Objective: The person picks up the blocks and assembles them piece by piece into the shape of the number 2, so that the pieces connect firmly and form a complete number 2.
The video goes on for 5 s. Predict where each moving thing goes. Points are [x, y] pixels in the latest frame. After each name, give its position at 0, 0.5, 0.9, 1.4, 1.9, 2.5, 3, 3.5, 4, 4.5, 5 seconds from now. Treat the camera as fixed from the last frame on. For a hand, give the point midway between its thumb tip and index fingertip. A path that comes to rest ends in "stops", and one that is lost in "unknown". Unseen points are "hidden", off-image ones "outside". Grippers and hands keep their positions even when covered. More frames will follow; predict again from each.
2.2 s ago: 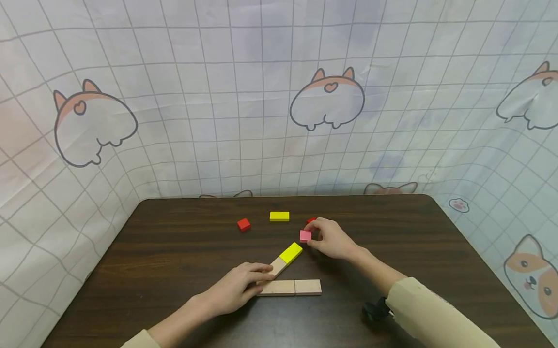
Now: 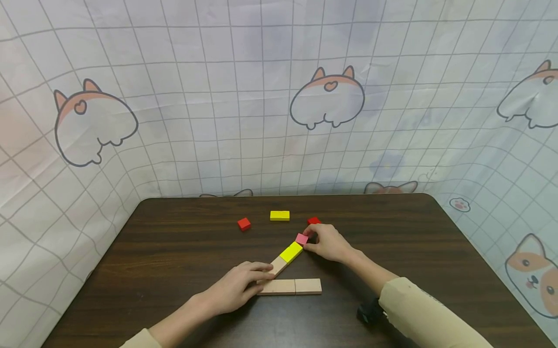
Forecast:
small orange block: [328, 232] [328, 232] [328, 232] [328, 232] [328, 232] [329, 233] [328, 233] [327, 232] [321, 230] [313, 229] [310, 227]
right hand: [302, 239] [305, 239] [313, 236] [326, 229] [328, 230] [327, 230] [327, 231] [326, 230] [320, 228] [313, 228] [309, 226]

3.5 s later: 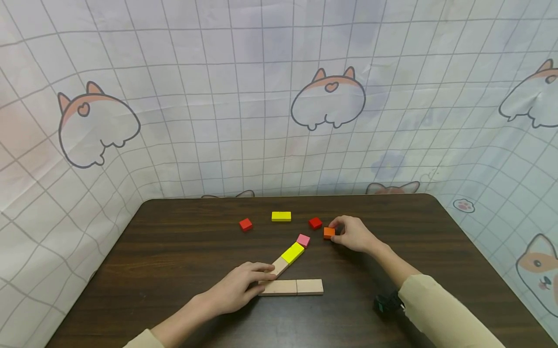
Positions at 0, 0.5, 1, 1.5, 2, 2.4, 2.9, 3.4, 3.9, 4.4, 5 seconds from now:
small orange block: [329, 232] [323, 230] [315, 229] [311, 228] [308, 227] stops
right hand: [328, 230] [322, 228] [314, 228] [311, 226] [308, 225] [306, 225] [307, 225] [305, 226] [305, 227] [311, 222] [313, 215]

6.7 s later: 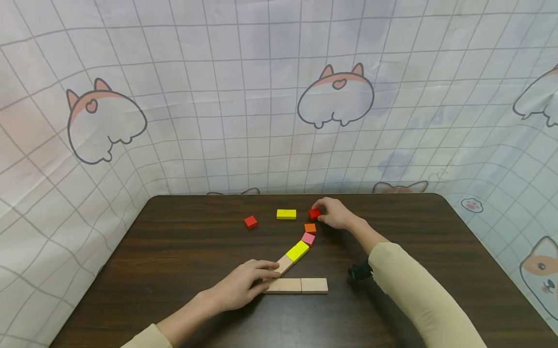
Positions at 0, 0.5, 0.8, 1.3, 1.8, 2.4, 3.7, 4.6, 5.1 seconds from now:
small red block: [314, 214] [305, 211] [302, 212] [300, 211] [305, 213] stops
right hand: [314, 212] [305, 211] [301, 211] [300, 211] [304, 212] [304, 214] [305, 216] [309, 214] [310, 224]

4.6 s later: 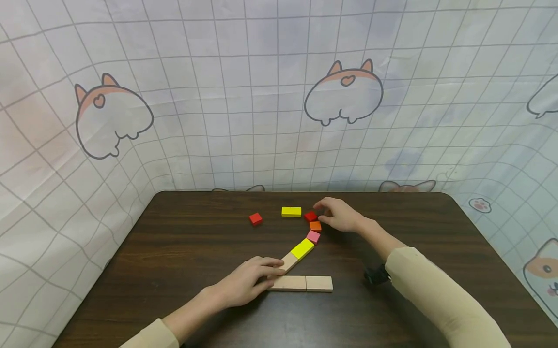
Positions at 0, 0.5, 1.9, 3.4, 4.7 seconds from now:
left hand: [279, 274] [279, 274] [281, 262] [288, 208] [290, 208]
right hand: [314, 213] [315, 222] [314, 228] stops

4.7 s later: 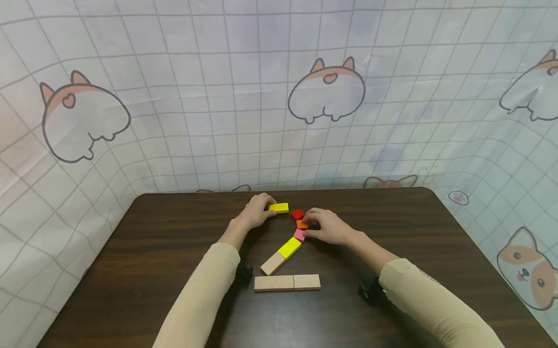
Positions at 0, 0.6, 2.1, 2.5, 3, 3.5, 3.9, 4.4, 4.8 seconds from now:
small red block: [242, 219] [242, 219] [242, 219] [242, 219] [242, 218] [243, 219] [248, 215] [255, 213] [261, 213]
left hand: [276, 207] [277, 208] [252, 207] [244, 213] [244, 218] [244, 218] [250, 215] [258, 213] [264, 213]

